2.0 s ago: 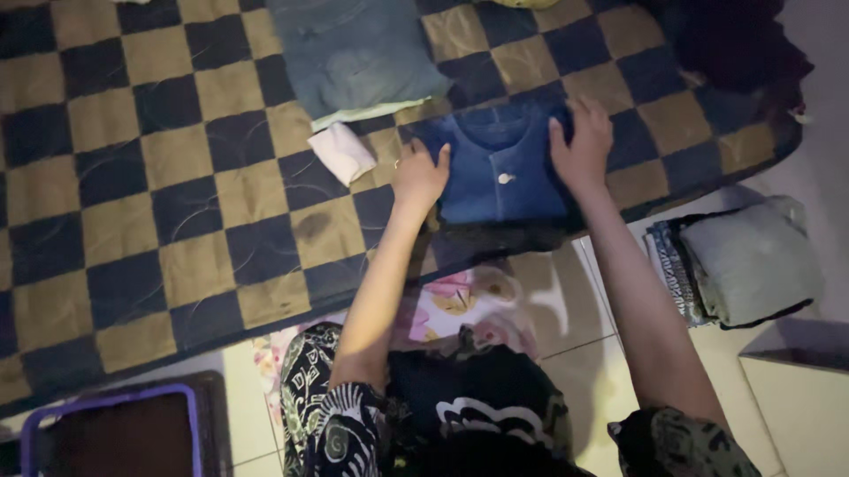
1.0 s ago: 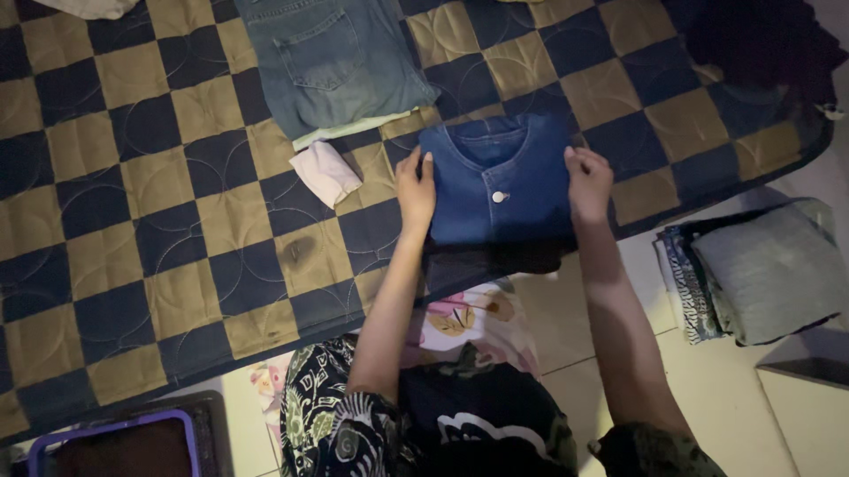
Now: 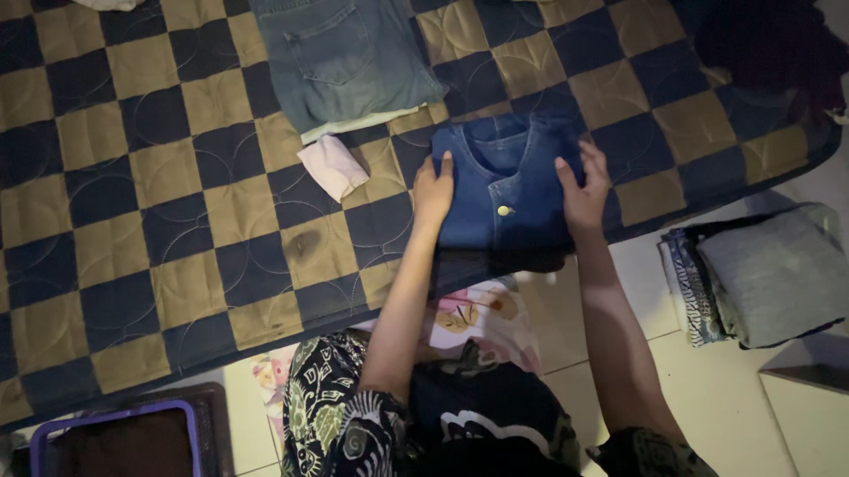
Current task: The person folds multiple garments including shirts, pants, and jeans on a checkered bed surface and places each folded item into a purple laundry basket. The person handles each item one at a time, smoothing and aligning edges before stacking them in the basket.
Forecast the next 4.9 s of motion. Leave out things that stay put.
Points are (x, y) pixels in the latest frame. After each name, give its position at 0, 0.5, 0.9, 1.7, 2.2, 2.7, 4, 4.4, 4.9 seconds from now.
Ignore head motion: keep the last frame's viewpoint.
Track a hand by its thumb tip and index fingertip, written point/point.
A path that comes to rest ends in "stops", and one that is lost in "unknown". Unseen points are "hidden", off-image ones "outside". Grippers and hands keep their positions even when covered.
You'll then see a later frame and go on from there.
folded blue denim shirt: (507, 187) (501, 188) (504, 192) (451, 199) (323, 239) (159, 342) (145, 472) outside outside
left hand: (447, 153)/(435, 153) (448, 156)/(440, 146) (447, 164)/(443, 141) (379, 178)/(389, 177) (238, 232)/(263, 224) (54, 380)/(92, 357) outside outside outside
right hand: (559, 162)/(572, 146) (537, 201)/(548, 178) (558, 214)/(574, 156) (513, 157)/(506, 133) (370, 164)/(359, 166) (176, 245)/(174, 257) (110, 412)/(134, 411) (90, 459)/(60, 443) outside/(78, 450)

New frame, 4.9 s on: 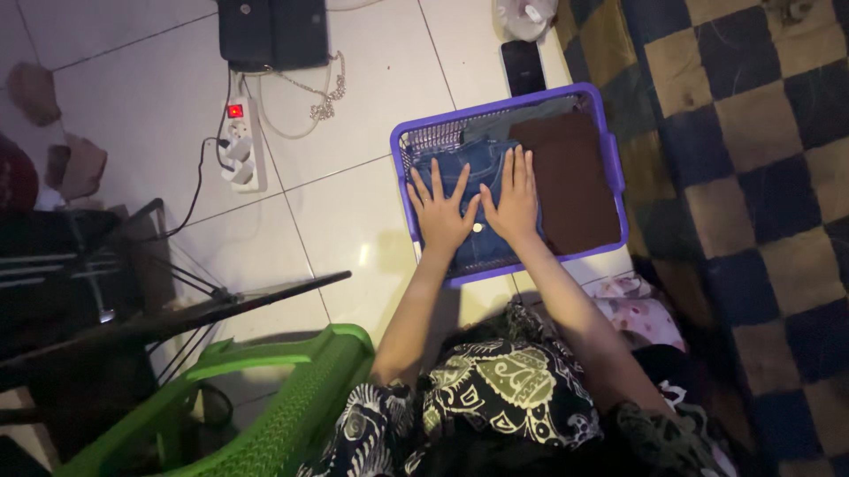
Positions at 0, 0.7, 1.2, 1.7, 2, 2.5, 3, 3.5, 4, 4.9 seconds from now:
left hand: (479, 197)/(468, 166) (479, 198)/(470, 168) (482, 215)/(466, 186) (471, 231)/(460, 203) (473, 234)/(457, 207) (475, 235)/(460, 205) (474, 232)/(459, 204) (479, 236)/(460, 206) (507, 214)/(491, 173) (465, 190)/(445, 163)
right hand: (484, 187)/(512, 151) (484, 202)/(511, 167) (486, 212)/(506, 179) (470, 227)/(461, 199) (453, 205)/(439, 176) (476, 169)/(473, 141) (500, 177)/(515, 144) (500, 214)/(514, 181) (505, 219)/(514, 183) (501, 211)/(514, 179)

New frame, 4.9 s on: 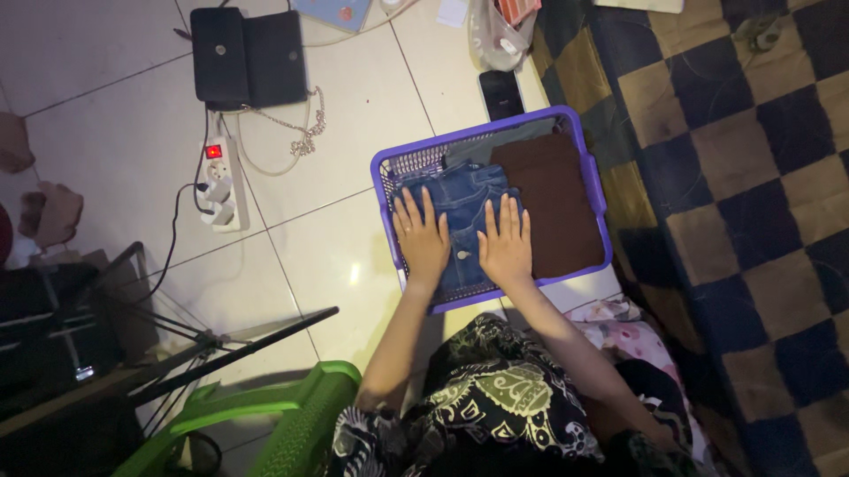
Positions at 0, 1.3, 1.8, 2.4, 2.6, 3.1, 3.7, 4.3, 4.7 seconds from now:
left hand: (443, 214)/(422, 188) (487, 240)/(476, 209) (472, 244)/(452, 213) (496, 235)/(474, 201) (558, 225)/(537, 184) outside outside outside outside
right hand: (480, 233)/(491, 202) (484, 232)/(494, 199) (487, 227)/(499, 195) (562, 242)/(569, 208) (679, 262)/(697, 229) outside outside outside outside

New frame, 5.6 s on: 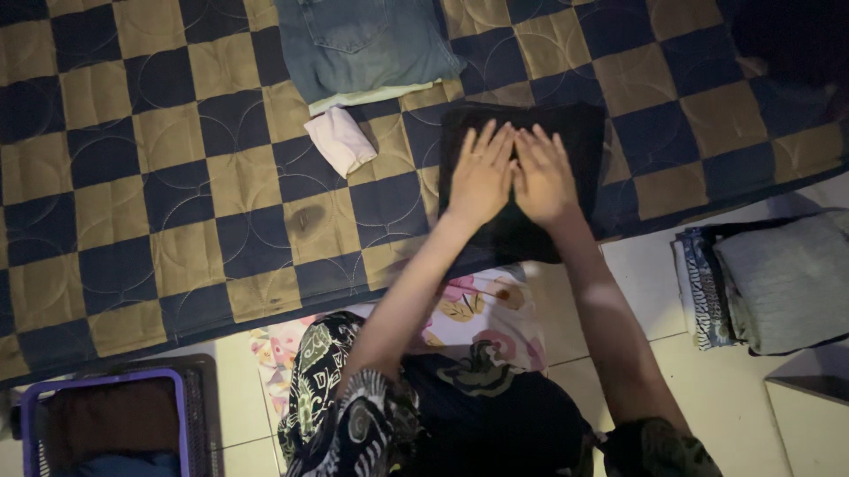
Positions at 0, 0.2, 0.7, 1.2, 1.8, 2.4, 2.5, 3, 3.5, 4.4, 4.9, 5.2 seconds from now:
folded black garment: (519, 175) (519, 175) (519, 175) (519, 175) (519, 175) (519, 175) (519, 175) (511, 181) (506, 176) (506, 174) (483, 155) (427, 162)
left hand: (510, 161)/(509, 128) (510, 159)/(507, 124) (505, 129)/(488, 102) (486, 125)/(455, 88) (485, 199)/(473, 163) (444, 138)/(470, 123) (447, 130)/(465, 118) (456, 113)/(451, 106) (435, 159)/(435, 174) (461, 170)/(467, 171) (418, 146)/(439, 150) (358, 159)/(380, 157)
right hand: (520, 165)/(522, 134) (516, 158)/(514, 127) (524, 128)/(525, 105) (557, 122)/(583, 91) (547, 211)/(582, 186) (499, 210)/(497, 177) (499, 211)/(497, 179) (497, 211)/(493, 181) (579, 193)/(585, 188) (564, 186)/(583, 182) (573, 157)/(564, 147) (524, 158)/(503, 155)

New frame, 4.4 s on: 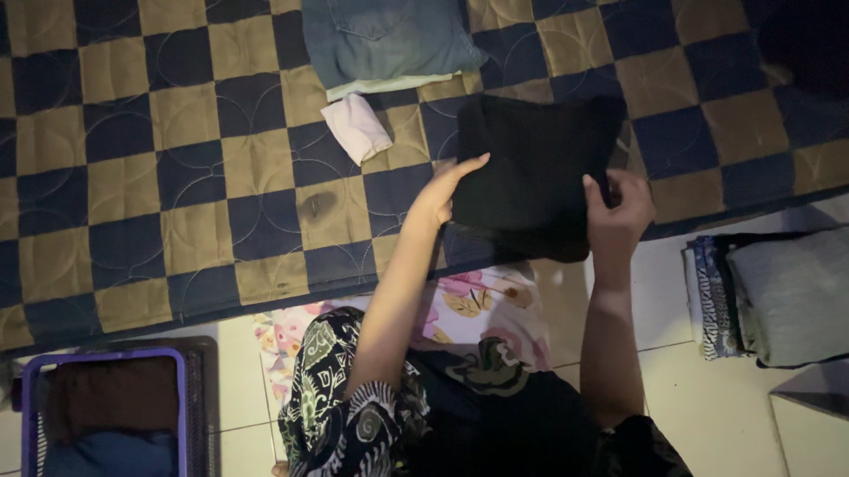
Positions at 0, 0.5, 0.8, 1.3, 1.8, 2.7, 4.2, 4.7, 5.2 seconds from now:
folded black garment: (533, 167) (511, 147) (453, 153) (239, 224) (42, 375) (105, 440) (79, 455) stops
left hand: (481, 161)/(486, 162) (440, 135)/(461, 140) (379, 148)/(400, 146) (184, 241)/(222, 227) outside/(22, 408) outside (107, 431)/(45, 450) (136, 462)/outside (139, 439)/(96, 448)
right hand: (587, 180)/(607, 176) (599, 150)/(589, 140) (548, 150)/(525, 146) (338, 158)/(324, 151) (102, 265)/(116, 257) (116, 368)/(117, 364) (122, 419)/(88, 393) (131, 413)/(106, 393) (118, 437)/(80, 439)

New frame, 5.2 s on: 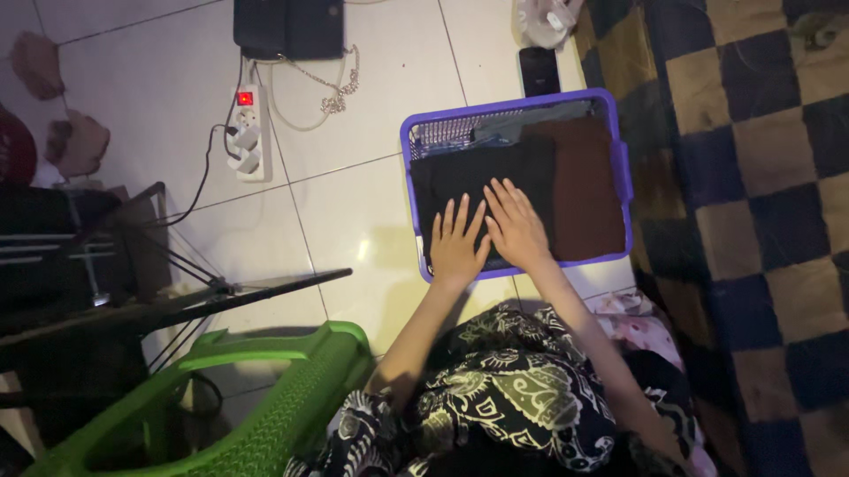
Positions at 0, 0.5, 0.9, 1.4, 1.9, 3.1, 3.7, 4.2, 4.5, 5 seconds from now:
left hand: (486, 235)/(481, 203) (463, 233)/(439, 205) (472, 179)/(452, 146) (468, 167)/(434, 130) (475, 221)/(443, 189) (559, 193)/(538, 146) outside outside outside outside
right hand: (491, 220)/(489, 189) (507, 213)/(513, 183) (476, 183)/(470, 151) (497, 165)/(495, 136) (507, 210)/(518, 177) (680, 250)/(720, 217) outside outside outside outside

